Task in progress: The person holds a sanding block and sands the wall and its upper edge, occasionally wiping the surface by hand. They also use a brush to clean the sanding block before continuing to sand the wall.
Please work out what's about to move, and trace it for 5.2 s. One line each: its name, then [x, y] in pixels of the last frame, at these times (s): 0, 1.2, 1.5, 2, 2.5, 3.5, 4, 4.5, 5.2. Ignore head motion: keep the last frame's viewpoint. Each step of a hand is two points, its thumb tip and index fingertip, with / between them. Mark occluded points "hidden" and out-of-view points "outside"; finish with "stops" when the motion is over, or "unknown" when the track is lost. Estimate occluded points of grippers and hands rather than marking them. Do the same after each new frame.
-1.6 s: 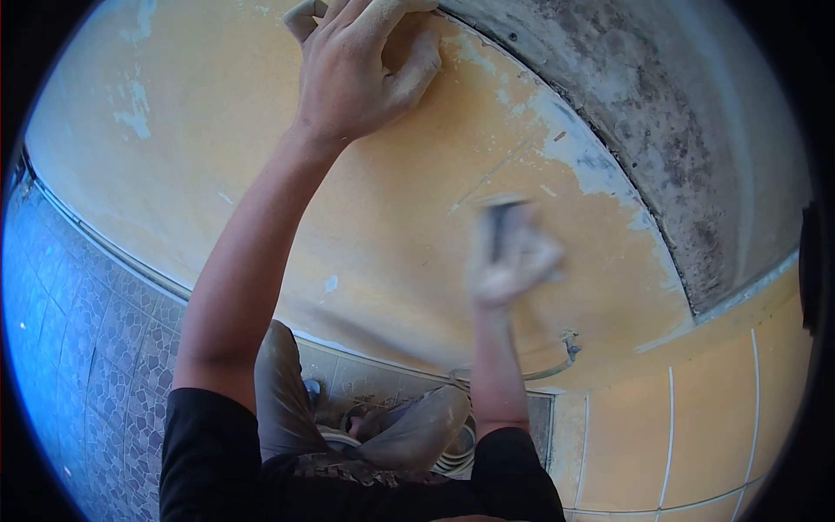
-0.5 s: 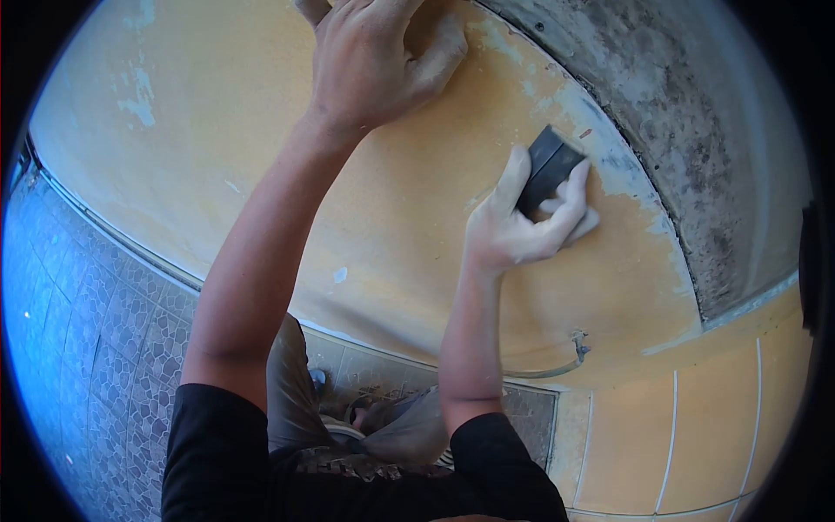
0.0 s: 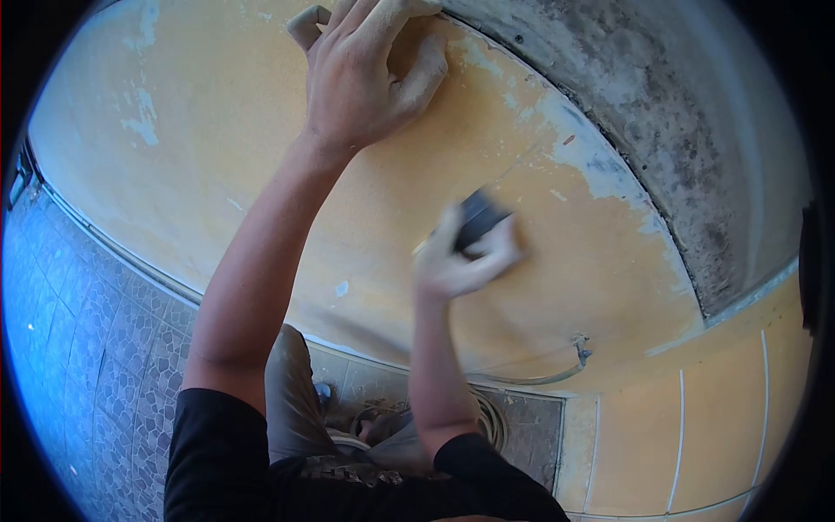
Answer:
sanding block with black sandpaper: [472, 222] [485, 223] [453, 225] [405, 254] [413, 270] [510, 280] [544, 276] [592, 286] [509, 181]
right hand: [445, 202]/[496, 216] [464, 206]/[512, 189] [437, 217]/[471, 196] [399, 255]/[418, 234] [412, 275]/[417, 258] [514, 280]/[529, 278] [532, 271]/[565, 269] [579, 267]/[607, 273] [525, 191]/[560, 176]

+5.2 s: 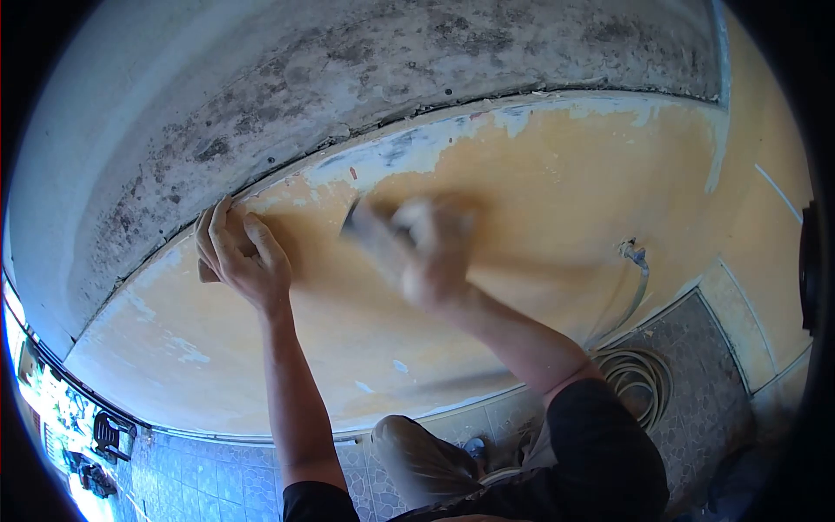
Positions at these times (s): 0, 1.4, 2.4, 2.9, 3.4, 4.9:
sanding block with black sandpaper: [376, 228] [502, 166] [335, 273] [329, 160] [232, 193] [366, 206]
left hand: [246, 218]/[227, 198] [248, 214]/[229, 197] [301, 264]/[287, 215] [356, 167]/[335, 138] [265, 175]/[232, 165] [364, 204]/[351, 171]
right hand: [399, 218]/[407, 181] [486, 169]/[522, 130] [462, 215]/[447, 207] [485, 124]/[500, 92] [476, 122]/[491, 101] [469, 120]/[484, 104]

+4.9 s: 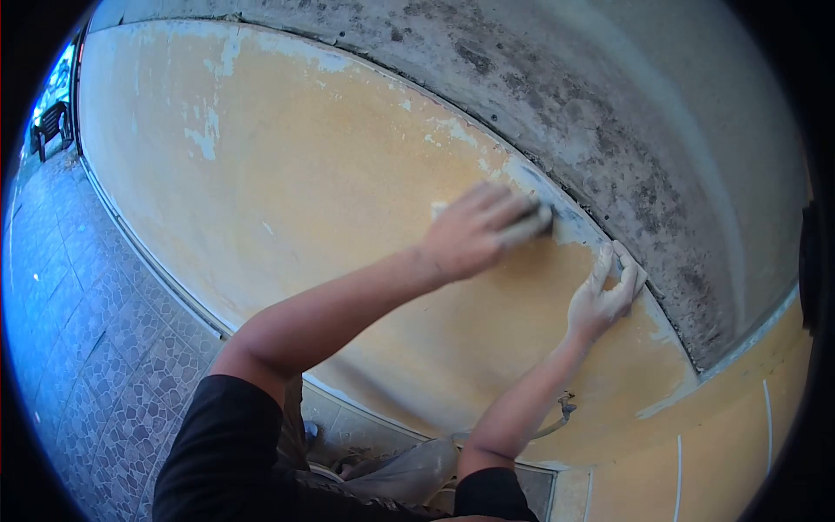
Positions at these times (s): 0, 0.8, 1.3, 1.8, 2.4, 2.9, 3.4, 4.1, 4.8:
sanding block with black sandpaper: [515, 219] [521, 180] [464, 138] [508, 140] [456, 219] [475, 189] [499, 142] [463, 269] [517, 216]
left hand: [511, 215]/[539, 195] [512, 192]/[538, 167] [488, 170]/[497, 134] [521, 163]/[523, 128] [477, 222]/[479, 192] [490, 206]/[493, 171] [511, 175]/[510, 137] [471, 273]/[497, 246] [521, 234]/[542, 206]

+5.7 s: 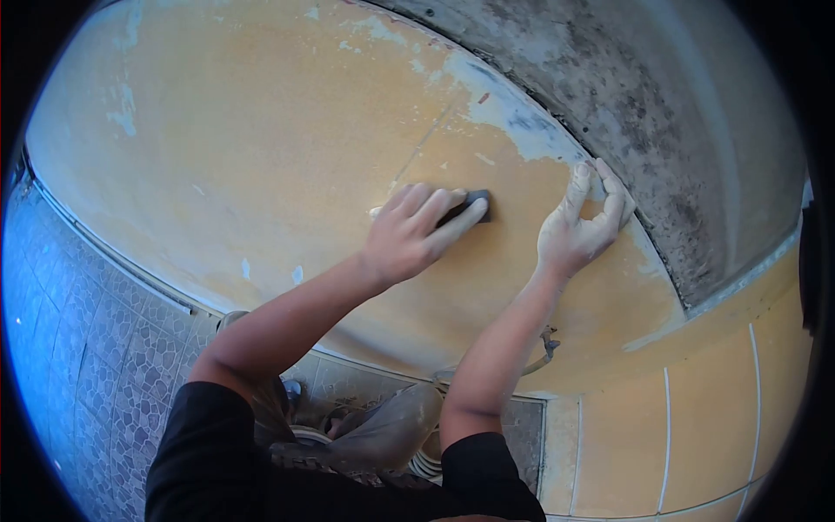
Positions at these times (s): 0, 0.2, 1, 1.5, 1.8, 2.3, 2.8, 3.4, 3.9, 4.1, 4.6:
sanding block with black sandpaper: [454, 209] [486, 98] [491, 125] [441, 83] [383, 257] [371, 262] [366, 223] [327, 324] [378, 340] [407, 346] [472, 353]
left hand: [453, 217]/[488, 192] [495, 142]/[527, 102] [487, 172]/[527, 142] [450, 137]/[484, 107] [393, 269]/[428, 258] [379, 274]/[404, 262] [372, 241]/[399, 223] [316, 294]/[337, 301] [376, 313]/[384, 304] [416, 298]/[412, 233] [511, 299]/[551, 291]
right hand: [581, 166]/[596, 165] [608, 192]/[599, 167] [623, 212]/[605, 168] [619, 209]/[604, 169] [625, 208]/[607, 172] [629, 213]/[608, 171] [605, 205]/[600, 170] [358, 313]/[392, 283] [408, 330]/[395, 298] [440, 337]/[423, 304] [504, 353]/[491, 323]

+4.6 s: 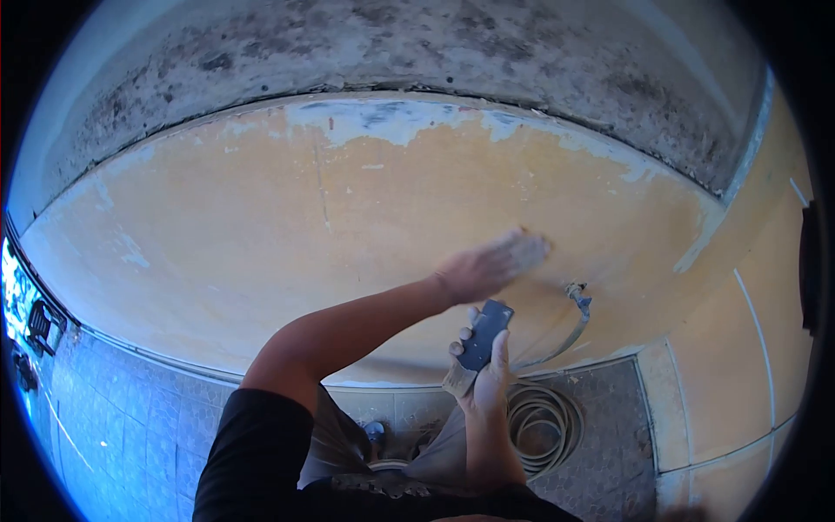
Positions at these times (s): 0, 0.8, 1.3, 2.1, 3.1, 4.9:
sanding block with black sandpaper: [481, 343] [580, 281] [401, 190] [300, 250] [574, 228] [313, 214]
left hand: [508, 275]/[542, 249] [207, 142]/[162, 125] [203, 127]/[187, 115] [196, 130]/[187, 116] [198, 141]/[187, 116] [210, 149]/[188, 120]
right hand: [512, 333]/[495, 306] [587, 269]/[605, 255] [397, 182]/[414, 174] [323, 247]/[339, 226] [559, 216]/[584, 212] [316, 216]/[308, 186]

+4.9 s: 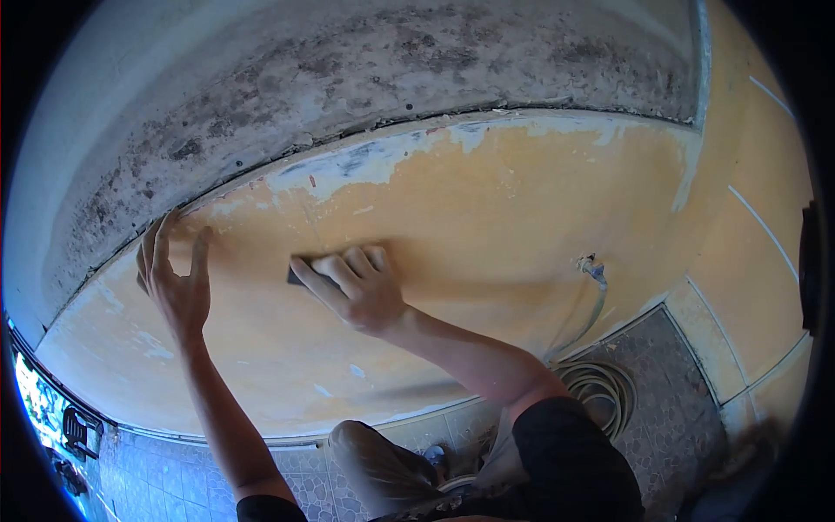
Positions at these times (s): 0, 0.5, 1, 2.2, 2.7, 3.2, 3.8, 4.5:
sanding block with black sandpaper: [320, 270] [604, 166] [580, 170] [379, 201] [413, 174] [582, 147] [582, 136] [551, 121]
left hand: [203, 234]/[174, 211] [225, 227]/[184, 207] [213, 227]/[185, 206] [215, 224]/[188, 205] [200, 226]/[177, 216] [193, 215]/[178, 217] [183, 218]/[173, 213] [179, 213]/[172, 215]
right hand: [322, 271]/[307, 245] [591, 148]/[600, 142] [570, 166]/[581, 154] [384, 197]/[385, 156] [402, 180]/[426, 142] [570, 124]/[581, 119] [557, 119]/[575, 111] [526, 111]/[560, 96]

